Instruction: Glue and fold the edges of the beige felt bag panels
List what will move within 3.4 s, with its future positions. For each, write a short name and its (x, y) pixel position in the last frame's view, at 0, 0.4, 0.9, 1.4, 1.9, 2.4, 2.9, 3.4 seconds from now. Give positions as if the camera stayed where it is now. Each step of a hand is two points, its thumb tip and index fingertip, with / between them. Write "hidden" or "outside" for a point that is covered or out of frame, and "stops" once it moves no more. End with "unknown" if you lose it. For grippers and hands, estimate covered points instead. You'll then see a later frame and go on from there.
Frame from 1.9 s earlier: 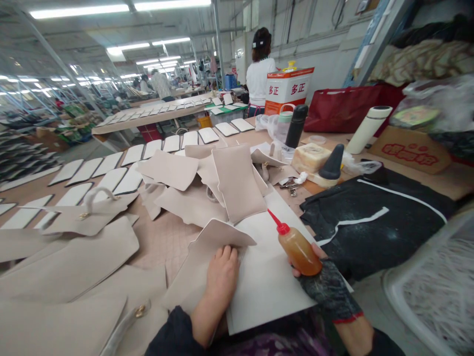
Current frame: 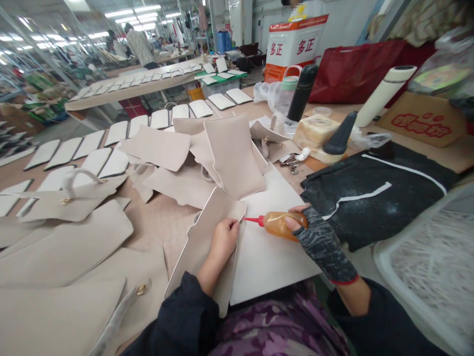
amber glue bottle with red nozzle: (284, 224) (282, 222) (281, 228) (282, 249) (280, 274) (287, 285) (308, 214) (288, 209)
left hand: (237, 224)/(241, 225) (238, 224)/(241, 226) (239, 224)/(241, 226) (237, 223)/(241, 225) (238, 223)/(241, 225) (238, 224)/(241, 225) (235, 244)/(244, 239) (191, 248)/(190, 243)
right hand: (289, 218)/(292, 212) (287, 214)/(291, 211) (286, 219)/(289, 217) (288, 238)/(289, 235) (287, 260)/(286, 256) (290, 266)/(288, 263) (325, 216)/(292, 215) (292, 221)/(301, 208)

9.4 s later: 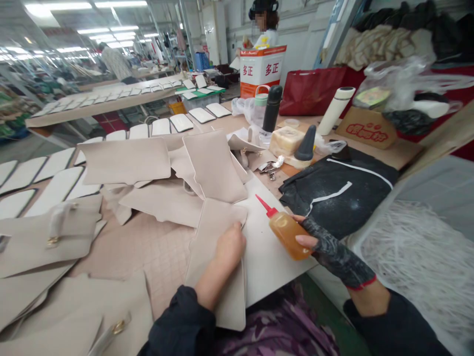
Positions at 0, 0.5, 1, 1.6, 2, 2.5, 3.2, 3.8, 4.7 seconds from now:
amber glue bottle with red nozzle: (290, 234) (296, 235) (291, 236) (283, 224) (283, 226) (287, 242) (295, 273) (305, 283) hidden
left hand: (238, 235)/(241, 226) (238, 232)/(242, 225) (238, 226)/(243, 226) (239, 227)/(244, 226) (240, 227)/(244, 226) (240, 227)/(244, 226) (240, 228)/(244, 225) (239, 228)/(244, 224) (202, 254)/(199, 252)
right hand: (300, 232)/(293, 215) (306, 230)/(302, 224) (297, 229)/(298, 222) (287, 217)/(289, 211) (287, 218)/(289, 212) (291, 232)/(291, 226) (300, 258)/(296, 253) (309, 262)/(301, 259) unknown

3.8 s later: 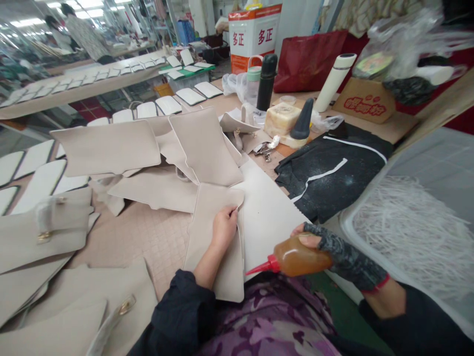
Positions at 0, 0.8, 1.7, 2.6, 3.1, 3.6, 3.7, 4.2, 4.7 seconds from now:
amber glue bottle with red nozzle: (300, 257) hidden (264, 192) stops
beige felt bag panel: (216, 241) (215, 243) (191, 266) (185, 281) (165, 266) (152, 263) (155, 261) (165, 282) (172, 286)
left hand: (235, 211)/(239, 207) (198, 237)/(196, 236) (167, 272)/(157, 262) (164, 291)/(155, 271) (146, 276)/(131, 259) (129, 272)/(112, 259) (133, 271)/(115, 257) (141, 281)/(128, 261) (141, 292)/(131, 265)

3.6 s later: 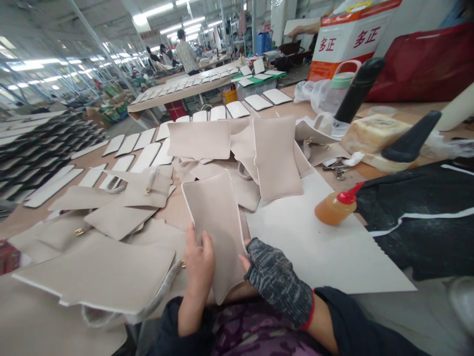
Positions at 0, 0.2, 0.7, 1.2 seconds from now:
beige felt bag panel: (219, 232) (221, 232) (230, 251) (235, 258)
left hand: (204, 232)/(193, 218) (206, 233)/(195, 218) (211, 243)/(204, 224) (212, 251)/(209, 227)
right hand: (242, 253)/(241, 243) (244, 246)/(243, 245) (241, 217)/(238, 211) (234, 204)/(237, 206)

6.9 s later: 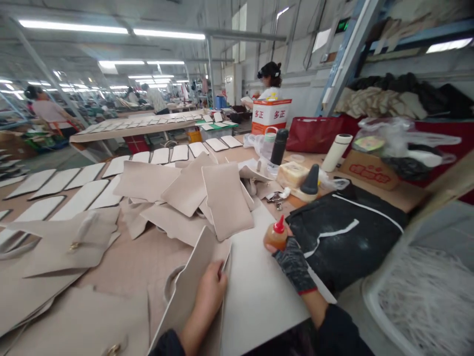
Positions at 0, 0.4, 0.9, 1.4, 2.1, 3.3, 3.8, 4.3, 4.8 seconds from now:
amber glue bottle with red nozzle: (277, 248) (281, 255) (282, 275) (270, 272) (268, 265) (267, 263) (265, 284) (263, 313) (263, 337)
left hand: (221, 273)/(225, 262) (222, 266)/(227, 267) (225, 279)/(227, 280) (222, 272)/(228, 271) (224, 273)/(229, 270) (224, 272)/(229, 269) (223, 271)/(228, 269) (223, 271)/(227, 266) (222, 270)/(226, 266)

